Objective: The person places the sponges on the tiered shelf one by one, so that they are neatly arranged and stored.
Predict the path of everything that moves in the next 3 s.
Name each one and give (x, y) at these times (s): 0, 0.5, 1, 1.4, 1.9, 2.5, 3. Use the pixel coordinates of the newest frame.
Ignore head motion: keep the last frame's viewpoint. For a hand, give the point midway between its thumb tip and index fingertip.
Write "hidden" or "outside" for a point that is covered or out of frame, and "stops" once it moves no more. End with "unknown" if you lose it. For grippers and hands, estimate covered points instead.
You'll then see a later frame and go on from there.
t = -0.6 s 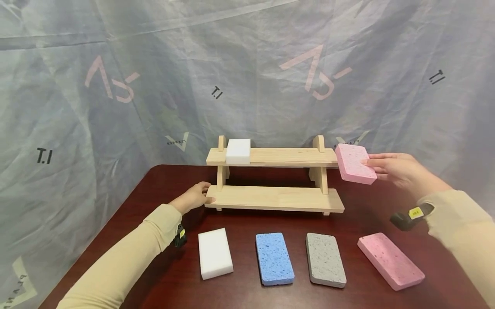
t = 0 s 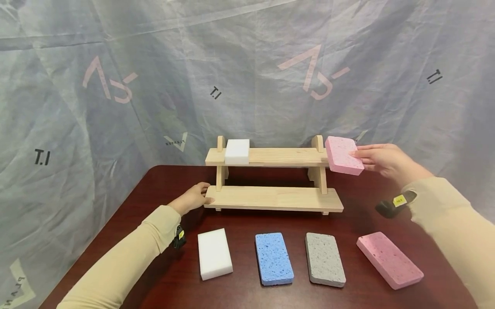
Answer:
pink sponge: (343, 155) (330, 152) (318, 150) (310, 148) (303, 146) (295, 148) (289, 148)
right hand: (359, 152) (345, 149) (331, 147) (324, 145) (317, 145) (311, 146) (304, 146)

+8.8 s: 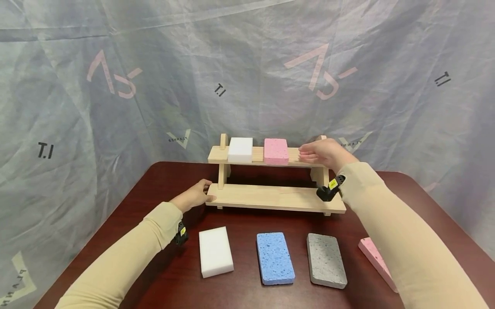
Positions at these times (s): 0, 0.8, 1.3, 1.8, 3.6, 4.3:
right hand: (307, 149) (321, 155) (330, 158) (336, 164) (373, 194) (393, 213)

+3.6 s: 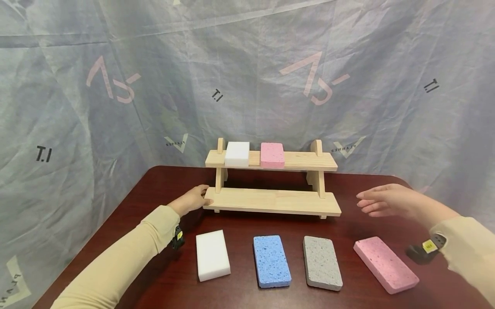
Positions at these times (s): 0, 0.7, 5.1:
pink sponge: (386, 264) (386, 264) (365, 212)
right hand: (366, 196) (387, 215) (376, 208)

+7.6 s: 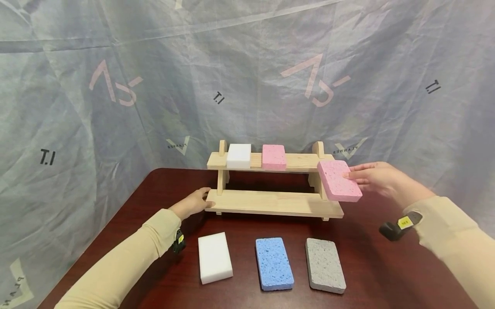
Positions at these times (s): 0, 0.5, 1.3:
pink sponge: (339, 180) (335, 172) (322, 161)
right hand: (350, 173) (349, 166) (335, 156)

